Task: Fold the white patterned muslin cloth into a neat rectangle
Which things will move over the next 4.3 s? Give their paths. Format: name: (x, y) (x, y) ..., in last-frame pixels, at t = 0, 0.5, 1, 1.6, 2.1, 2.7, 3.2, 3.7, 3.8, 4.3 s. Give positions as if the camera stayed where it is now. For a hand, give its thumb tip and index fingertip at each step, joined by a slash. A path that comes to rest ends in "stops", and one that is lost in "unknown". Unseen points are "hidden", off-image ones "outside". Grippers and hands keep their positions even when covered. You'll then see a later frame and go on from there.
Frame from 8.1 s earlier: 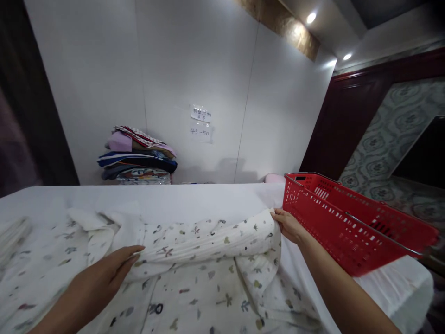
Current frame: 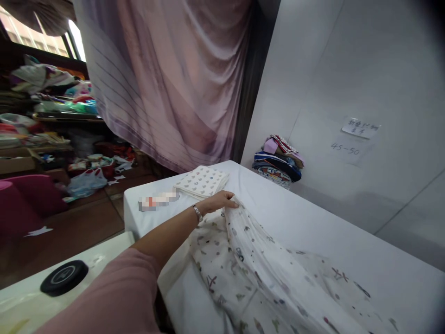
white patterned muslin cloth: (275, 278) (265, 267) (288, 295) (279, 292) (282, 298) (282, 294) (281, 299) (282, 300) (283, 301) (281, 295)
left hand: (238, 208)/(239, 205) (232, 190)/(233, 191) (228, 200)/(226, 201) (253, 222)/(254, 219) (291, 274)/(292, 269) (295, 285)/(298, 277) (296, 286)/(300, 285) (299, 297)/(293, 290) (299, 304)/(292, 293) (309, 283)/(299, 278)

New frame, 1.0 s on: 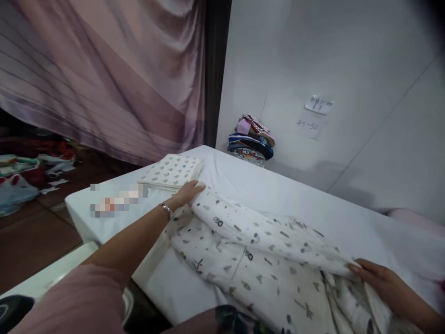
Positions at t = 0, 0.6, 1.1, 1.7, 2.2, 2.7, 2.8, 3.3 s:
left hand: (205, 186)/(203, 188) (233, 202)/(234, 199) (269, 239)/(270, 234) (273, 246)/(275, 239) (274, 247)/(277, 245) (277, 254)/(271, 250) (277, 260)/(271, 253) (283, 242)/(276, 240)
right hand: (351, 264)/(348, 268) (345, 266)/(339, 267) (355, 276)/(344, 271) (357, 276)/(345, 272) (355, 275)/(344, 272) (354, 279)/(342, 275) (353, 280)/(341, 278) (354, 283)/(343, 283)

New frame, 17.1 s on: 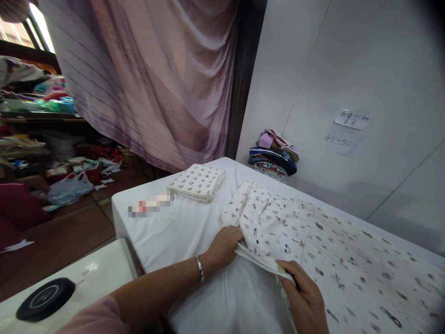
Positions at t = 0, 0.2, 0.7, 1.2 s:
white patterned muslin cloth: (327, 255) (329, 257) (321, 254) (297, 252)
left hand: (236, 246)/(241, 246) (239, 241)/(241, 240) (228, 192)/(233, 189) (199, 215)/(204, 214)
right hand: (282, 276)/(276, 264) (288, 276)/(281, 265) (282, 276)/(276, 270) (248, 308)/(235, 308)

